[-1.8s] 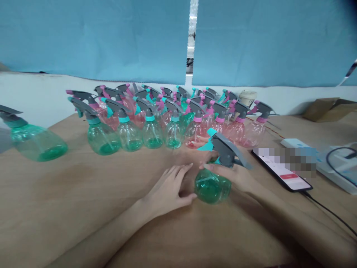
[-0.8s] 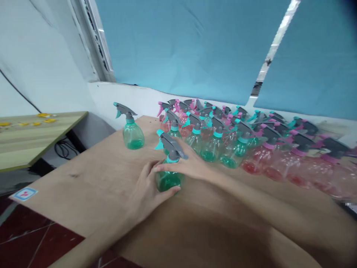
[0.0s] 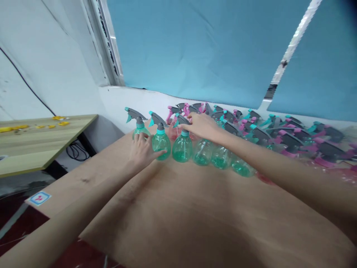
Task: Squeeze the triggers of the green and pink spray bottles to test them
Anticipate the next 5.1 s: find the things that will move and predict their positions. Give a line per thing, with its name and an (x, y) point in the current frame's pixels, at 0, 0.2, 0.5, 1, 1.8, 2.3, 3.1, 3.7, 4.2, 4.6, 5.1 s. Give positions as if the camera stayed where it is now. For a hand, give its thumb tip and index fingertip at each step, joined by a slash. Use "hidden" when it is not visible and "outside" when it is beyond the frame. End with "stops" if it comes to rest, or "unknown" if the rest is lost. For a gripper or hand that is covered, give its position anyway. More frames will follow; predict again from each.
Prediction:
green spray bottle with gray head: (161, 143) (161, 141) (162, 140) (162, 135) stops
green spray bottle with gray head: (182, 145) (182, 145) (182, 147) (197, 178) (326, 232) (319, 214) (321, 216) (316, 215) stops
left hand: (165, 151)/(155, 137) (165, 148)/(155, 137) (167, 148)/(157, 133) (209, 197)/(195, 164) outside/(329, 211) (298, 239)/(290, 202) (302, 240)/(292, 207) stops
right hand: (180, 126)/(188, 122) (179, 126)/(188, 127) (179, 128)/(186, 130) (204, 170)/(213, 170) (354, 214)/(346, 189) (343, 198)/(325, 175) (339, 199)/(334, 189) (334, 199)/(321, 187) (335, 196)/(328, 198) (336, 195)/(331, 199) (333, 195)/(328, 198)

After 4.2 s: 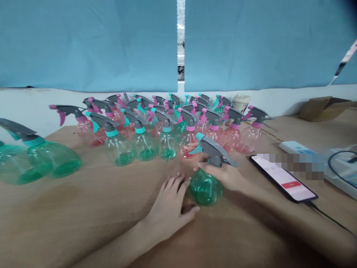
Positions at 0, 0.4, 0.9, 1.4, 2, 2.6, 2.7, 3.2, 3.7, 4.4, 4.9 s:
right hand: (200, 166)/(197, 169) (199, 165)/(197, 170) (199, 165)/(197, 170) (200, 166)/(197, 170) (199, 168)/(199, 164) (198, 168)/(199, 168) (198, 168)/(199, 169) (198, 168)/(188, 148) (202, 171)/(188, 154) (201, 170)/(189, 158) (203, 170)/(192, 161)

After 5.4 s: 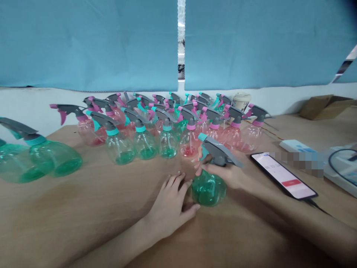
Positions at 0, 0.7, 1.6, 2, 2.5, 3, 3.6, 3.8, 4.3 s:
right hand: (204, 167)/(201, 161) (204, 168)/(195, 165) (204, 169)/(193, 149) (204, 169)/(192, 149) (206, 169)/(198, 160) (207, 170)/(202, 161) (203, 167)/(194, 156) (202, 166)/(199, 166) (202, 165)/(196, 164)

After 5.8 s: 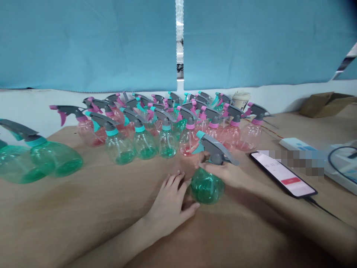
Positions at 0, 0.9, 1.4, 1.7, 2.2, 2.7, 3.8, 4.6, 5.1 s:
green spray bottle with gray head: (208, 180) (208, 181) (206, 181) (185, 185) (88, 212) (73, 182) (88, 156) (88, 149) (88, 149)
green spray bottle with gray head: (118, 145) (118, 145) (118, 145) (118, 145) (118, 145) (118, 145) (116, 154) (131, 192) (198, 206)
left hand: (198, 205)/(193, 182) (197, 205)/(193, 181) (198, 207)/(193, 176) (189, 207)/(176, 174) (97, 221)/(80, 199) (71, 192)/(51, 177) (88, 160)/(70, 152) (132, 215)/(114, 182) (211, 243)/(191, 195)
right hand: (203, 167)/(201, 166) (203, 167)/(200, 168) (197, 165)/(198, 167) (171, 168)/(168, 158) (25, 207)/(49, 183) (51, 169)/(65, 148) (89, 132)/(105, 130) (86, 179)/(118, 172) (200, 226)/(186, 173)

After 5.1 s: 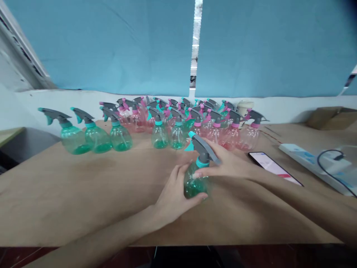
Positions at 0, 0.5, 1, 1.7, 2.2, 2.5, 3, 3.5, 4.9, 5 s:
green spray bottle with gray head: (197, 179) (208, 176) (203, 166) stops
left hand: (205, 196)/(193, 165) (214, 198)/(204, 159) (192, 177)/(188, 153) (188, 173)/(188, 155) (186, 175)/(188, 163) stops
right hand: (197, 173)/(191, 145) (201, 156)/(199, 144) (197, 147)/(193, 140) (199, 148)/(196, 149) (197, 146)/(195, 150) (197, 146)/(194, 147) (197, 146)/(191, 146) (197, 147)/(195, 152) stops

